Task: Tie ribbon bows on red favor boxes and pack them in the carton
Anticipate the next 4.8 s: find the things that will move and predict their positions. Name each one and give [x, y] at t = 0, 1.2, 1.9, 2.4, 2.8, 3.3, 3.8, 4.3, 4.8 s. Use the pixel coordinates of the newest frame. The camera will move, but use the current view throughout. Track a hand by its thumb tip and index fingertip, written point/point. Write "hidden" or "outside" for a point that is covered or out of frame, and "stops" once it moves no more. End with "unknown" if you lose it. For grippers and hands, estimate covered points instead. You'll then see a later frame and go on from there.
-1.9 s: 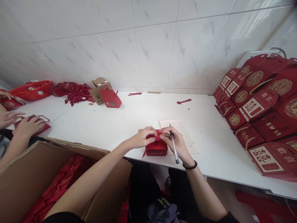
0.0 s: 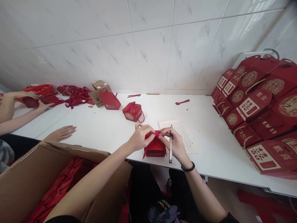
clear pen with black grip: [171, 146] [167, 147] [172, 147] [164, 144] [163, 148] stops
left hand: [153, 133]/[154, 136] [153, 132]/[154, 135] [155, 137]/[154, 138] [156, 142]/[155, 140] [153, 136]/[151, 138] [152, 136]/[151, 139] [154, 138]/[152, 140] [155, 138]/[153, 140] [155, 142]/[153, 142]
right hand: [159, 136]/[162, 134] [157, 136]/[159, 135] [159, 137]/[162, 135] [161, 135]/[159, 135] [161, 136]/[158, 136] [161, 139]/[161, 141] [162, 138]/[164, 142] [161, 137]/[159, 134] [162, 137]/[164, 141]

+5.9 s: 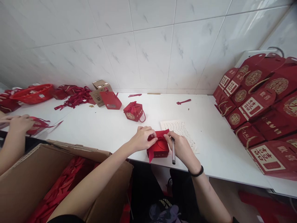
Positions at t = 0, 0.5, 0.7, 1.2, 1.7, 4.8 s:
small red favor box with ribbon bow: [158, 145] [158, 146] [158, 145] [158, 145] [158, 145] [158, 137]
clear pen with black grip: [174, 149] [170, 151] [177, 142] [181, 156] [178, 163] [197, 137]
right hand: [164, 134]/[168, 142] [161, 137]/[160, 141] [169, 129]/[169, 132] [168, 142]/[170, 145] [169, 149]/[171, 152] [202, 149]/[198, 144]

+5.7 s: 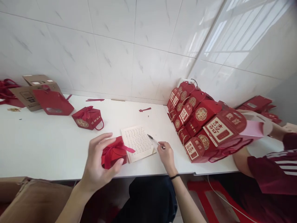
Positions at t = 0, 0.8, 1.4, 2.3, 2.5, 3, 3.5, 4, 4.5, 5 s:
small red favor box with ribbon bow: hidden [150, 164] [170, 161] [169, 161] [169, 162] [169, 162] [169, 163] [168, 162] [170, 164] [172, 163]
clear pen with black grip: [155, 141] [144, 135] stops
right hand: [159, 145]/[158, 143] [160, 163]/[159, 156] [180, 153]/[179, 161] [181, 154]/[181, 163] [181, 155]/[180, 163] [181, 155]/[180, 162] [182, 156]/[180, 164] [169, 157]/[169, 156] [171, 169]/[171, 168] [166, 171]/[165, 170]

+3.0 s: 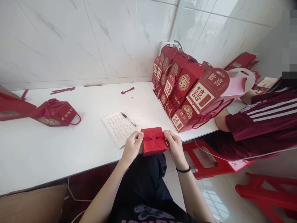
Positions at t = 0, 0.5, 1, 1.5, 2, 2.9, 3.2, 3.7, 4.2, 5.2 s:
left hand: [143, 132]/[137, 142] [143, 132]/[136, 141] [146, 135]/[142, 142] [147, 132]/[145, 132] [156, 138]/[155, 138] [156, 136]/[155, 137] [156, 136]/[158, 135] [158, 138]/[158, 138] [158, 136]/[157, 137] [156, 137]/[156, 132]
right hand: [165, 132]/[165, 138] [166, 132]/[166, 139] [152, 137]/[152, 136] [155, 148]/[154, 147] [150, 151]/[148, 150] [174, 136]/[171, 137] [165, 136]/[165, 137] [171, 129]/[169, 131] [168, 142]/[172, 149] [184, 137]/[180, 137]

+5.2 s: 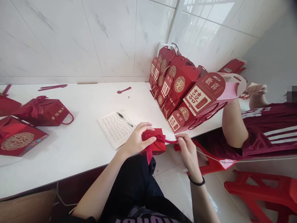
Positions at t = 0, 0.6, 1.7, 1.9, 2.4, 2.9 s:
left hand: [154, 138]/[154, 133] [145, 132]/[145, 135] [145, 133]/[142, 138] [144, 133]/[142, 135] [152, 134]/[153, 134] [156, 137]/[154, 137]
right hand: [181, 138]/[177, 138] [162, 134]/[163, 140] [147, 144]/[146, 142] [151, 149]/[147, 150] [171, 152]/[165, 146] [164, 138]/[162, 139]

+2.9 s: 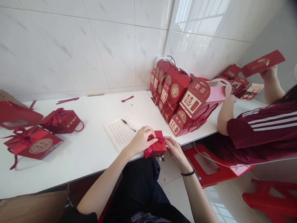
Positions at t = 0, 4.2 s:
clear pen with black grip: [129, 125] [150, 149]
right hand: [164, 140]/[163, 141] [151, 145]/[151, 145]

